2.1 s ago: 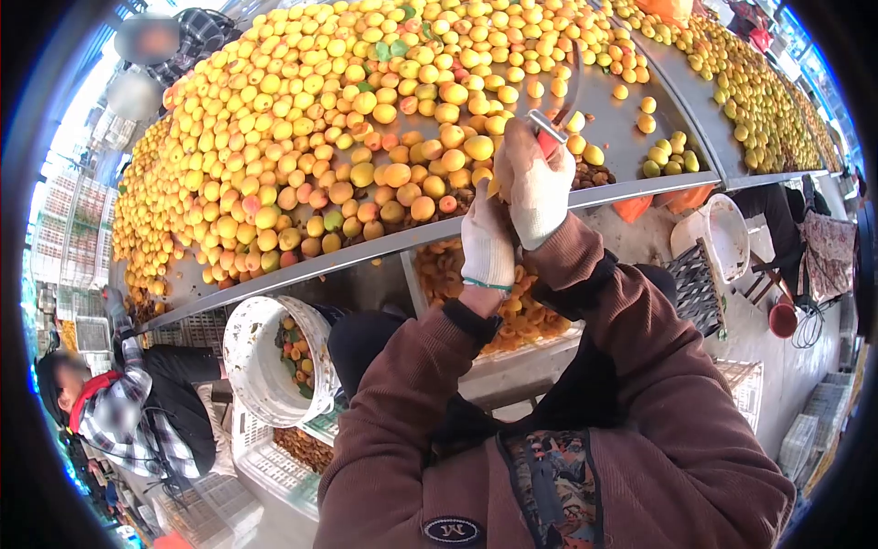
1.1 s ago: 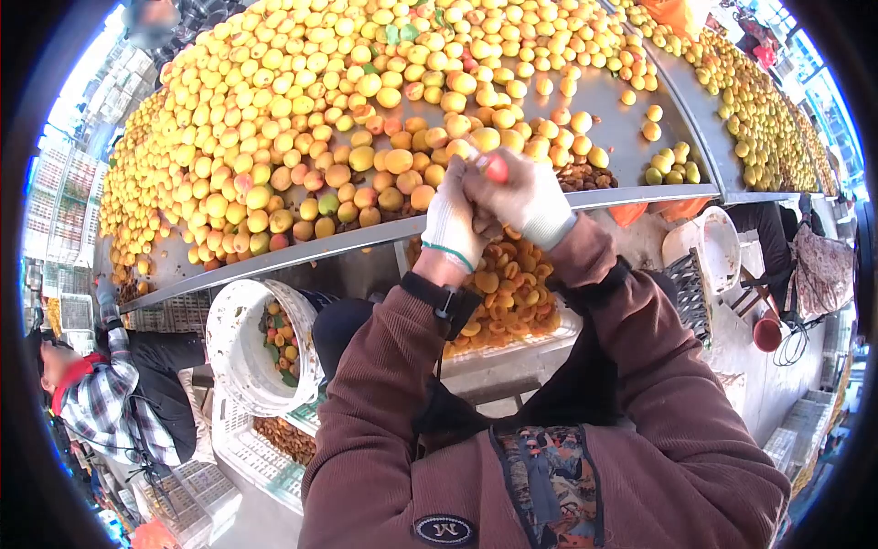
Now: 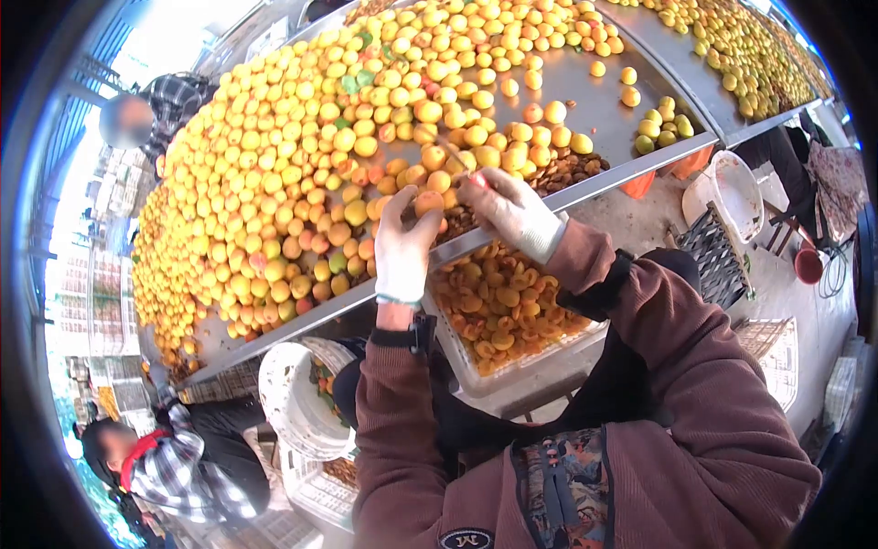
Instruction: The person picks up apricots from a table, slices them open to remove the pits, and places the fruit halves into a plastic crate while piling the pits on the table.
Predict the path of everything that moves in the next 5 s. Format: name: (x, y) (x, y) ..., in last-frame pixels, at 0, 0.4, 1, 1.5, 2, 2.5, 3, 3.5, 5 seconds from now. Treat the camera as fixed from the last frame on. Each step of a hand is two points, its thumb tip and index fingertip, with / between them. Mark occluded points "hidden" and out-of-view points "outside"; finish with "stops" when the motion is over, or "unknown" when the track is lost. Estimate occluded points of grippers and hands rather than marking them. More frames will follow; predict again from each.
curved knife with red handle: (468, 170) (444, 186) (440, 193) (442, 200) (427, 202) (433, 211) (430, 214) (433, 223) (434, 214)
orange blushed apricot: (429, 205) (423, 200) (427, 211) (423, 213) (420, 207) (403, 204) (403, 199) (410, 204) (417, 202)
left hand: (437, 214)/(418, 192) (423, 214)/(414, 180) (415, 212)/(432, 193) (404, 211)/(430, 202) (406, 205)/(413, 200) (381, 208)/(411, 191) (408, 198)/(398, 175) (402, 207)/(421, 194) (392, 195)/(430, 188)
right hand: (468, 189)/(469, 199) (457, 211)/(445, 214) (458, 216)/(445, 221) (450, 221)/(456, 230) (444, 223)/(462, 209) (438, 235)/(443, 222) (434, 237)/(446, 227) (454, 247)/(459, 222) (433, 235)/(446, 221)

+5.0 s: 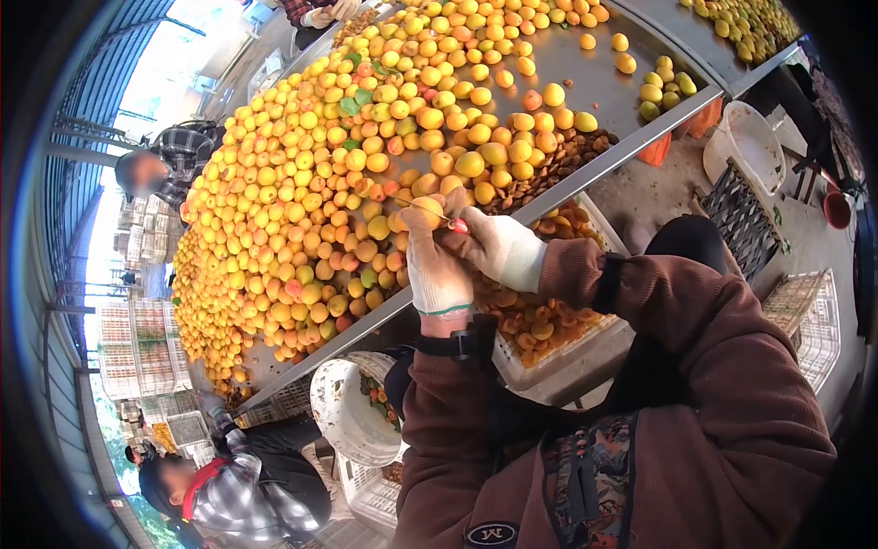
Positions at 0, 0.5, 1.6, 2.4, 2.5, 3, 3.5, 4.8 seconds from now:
curved knife with red handle: (446, 221) (446, 230) (441, 214) (447, 198) (450, 187) (499, 133) (506, 154) (509, 106)
orange blushed apricot: (425, 213) (421, 222) hidden (473, 243) (479, 241) (490, 231) (500, 227) hidden
left hand: (399, 212)/(436, 197) (397, 220)/(440, 213) (461, 218)/(478, 216) (454, 213)/(472, 209) (456, 212)/(471, 207) (462, 206)/(490, 208) (503, 208)/(504, 204) (423, 207)/(408, 194)
right hand: (447, 241)/(459, 225) (460, 252)/(466, 219) (461, 225)/(477, 212) (456, 216)/(460, 207) (458, 216)/(464, 204) (466, 144)/(482, 168) (458, 168)/(471, 173) (491, 125)/(493, 127)

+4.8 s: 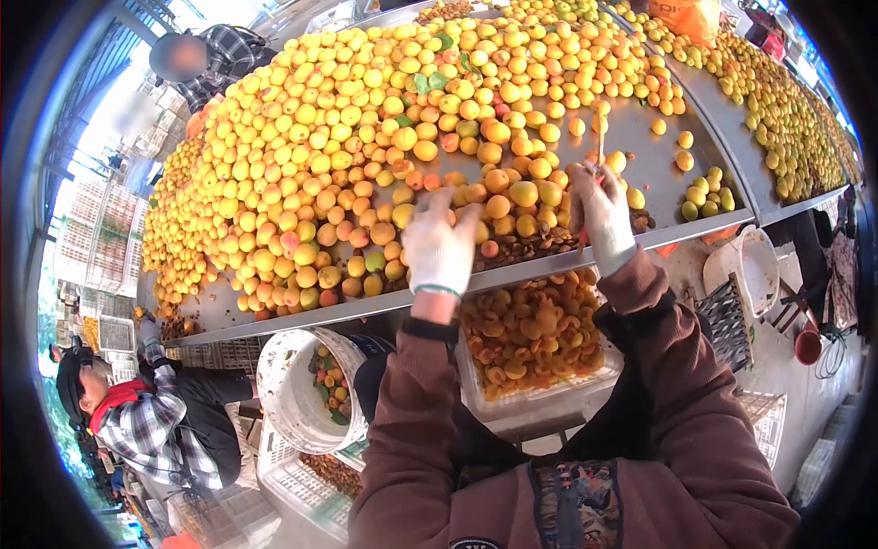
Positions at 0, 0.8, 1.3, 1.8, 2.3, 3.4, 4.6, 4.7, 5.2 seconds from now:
curved knife with red handle: (599, 162) (538, 215) (533, 224) (513, 230) (510, 239) (499, 249) (557, 206) (564, 200) (526, 224)
orange apricot: hidden (503, 225) (504, 237) (491, 237) (486, 222) (486, 230) (525, 247) (522, 241) (509, 232)
left hand: (476, 217)/(465, 198) (468, 215)/(507, 205) (492, 225)/(509, 221) (498, 228)/(492, 222) (451, 220)/(493, 205) (466, 220)/(490, 211) (515, 252)/(519, 208) (503, 251)/(514, 209) (504, 233)/(505, 222)
right hand: (578, 171)/(575, 172) (538, 233)/(525, 241) (530, 237)/(515, 250) (517, 243)/(525, 243) (508, 256)/(501, 225) (500, 272)/(502, 253) (550, 224)/(545, 239) (555, 214)/(553, 230) (519, 247)/(528, 225)

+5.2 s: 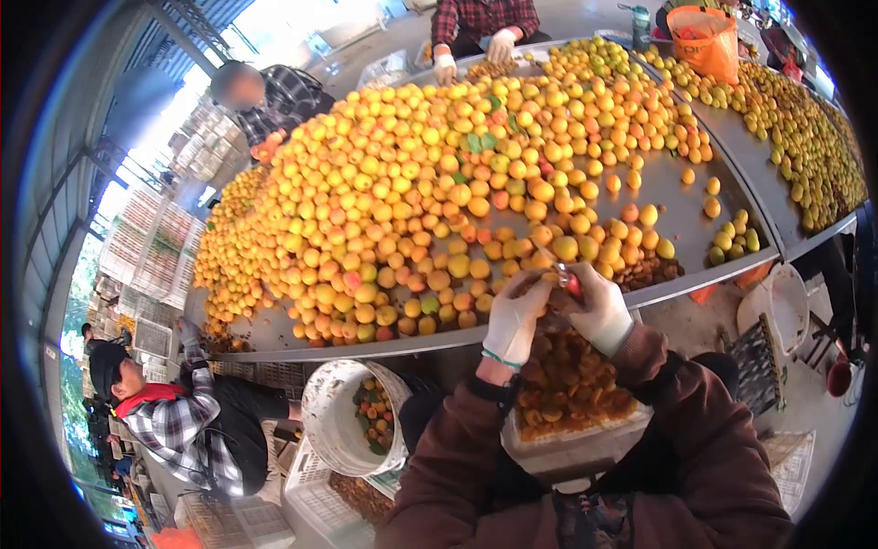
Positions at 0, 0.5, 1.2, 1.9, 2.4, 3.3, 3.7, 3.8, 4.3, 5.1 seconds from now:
curved knife with red handle: (564, 274) (569, 272) (581, 257) (546, 281) (545, 290) (549, 294) (547, 291) (547, 291) (544, 296) (539, 295)
orange apricot: (550, 281) (555, 298) hidden hidden hidden hidden hidden hidden hidden hidden
left hand: (545, 283)/(547, 273) (552, 293)/(553, 287) (512, 286)/(498, 270) (500, 267)/(535, 267) (502, 270)/(535, 268) (530, 285)/(533, 269) (522, 278)/(527, 262) (524, 278)/(531, 264) (514, 283)/(475, 244) (514, 276)/(500, 252)
right hand: (558, 294)/(566, 275) (567, 284)/(581, 277) (578, 271)/(585, 265) (552, 297)/(546, 302) (545, 305)/(542, 286) (547, 313)/(556, 309) (551, 308)/(552, 304) (549, 309)/(551, 306) (542, 311)/(546, 309) (537, 312)/(546, 311)

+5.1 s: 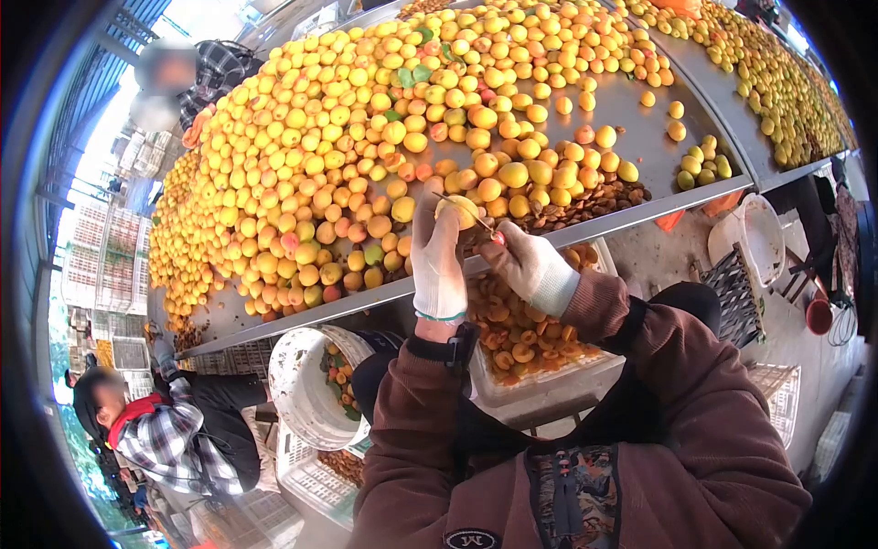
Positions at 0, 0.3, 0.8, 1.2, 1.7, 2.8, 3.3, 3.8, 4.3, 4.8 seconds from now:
curved knife with red handle: (487, 228) (489, 219) (492, 215) (488, 211) (489, 222) (486, 229) (520, 181) (520, 184) (524, 185) (528, 206)
yellow apricot: (458, 213) (466, 201) (473, 199) (469, 199) (475, 206) (476, 210) hidden hidden hidden hidden
left hand: (453, 209)/(437, 185) (466, 201)/(479, 190) (460, 195)/(486, 195) (458, 202)/(456, 192) (466, 201)/(486, 199) (456, 204)/(490, 201) (497, 229)/(494, 216) (511, 226)/(506, 221) (506, 225)/(501, 210) (510, 216)/(522, 212)
right hand: (486, 248)/(497, 246) (485, 237)/(497, 219) (488, 236)/(500, 219) (489, 234)/(498, 228) (489, 244)/(503, 223) (500, 255)/(506, 229) (512, 200)/(523, 206) (515, 199)/(522, 206) (513, 201)/(512, 206) (531, 224)/(538, 218)

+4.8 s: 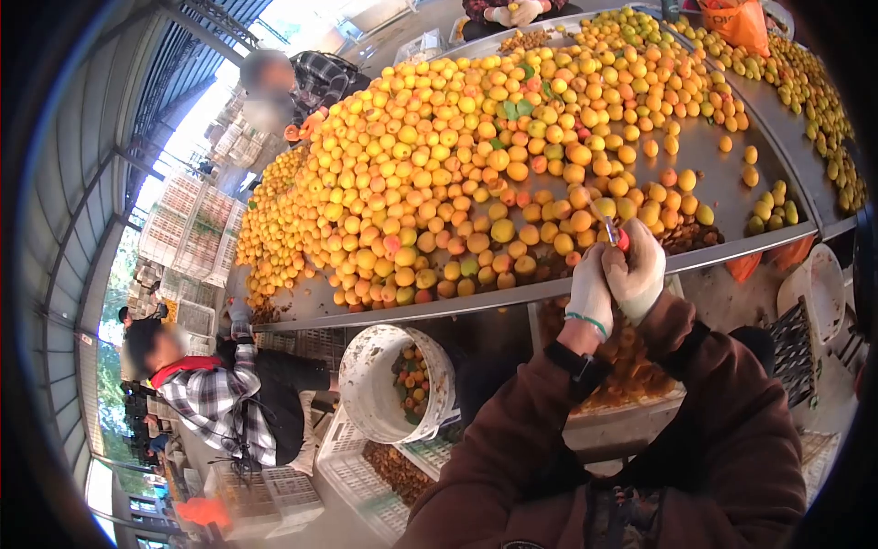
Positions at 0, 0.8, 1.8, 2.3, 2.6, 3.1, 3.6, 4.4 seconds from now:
curved knife with red handle: (613, 233) (668, 177) (640, 221) (674, 187) (668, 182) (693, 194) (676, 198) (678, 210)
yellow apricot: hidden (605, 277) (616, 273) (622, 270) (621, 269) (628, 288) (624, 289) (617, 285)
left hand: (597, 245)/(608, 242) (583, 240)/(614, 257) (630, 264)/(629, 256) (617, 252)/(623, 266) (619, 259)/(623, 253) (612, 242)/(645, 273) (610, 243)/(635, 269) (608, 241)/(631, 265)
right hand: (615, 249)/(621, 245) (644, 188)/(646, 203) (606, 219)/(608, 218) (647, 189)/(656, 213) (641, 184)/(648, 208) (669, 167)/(671, 194) (647, 183)/(659, 202) (626, 204)/(632, 215)

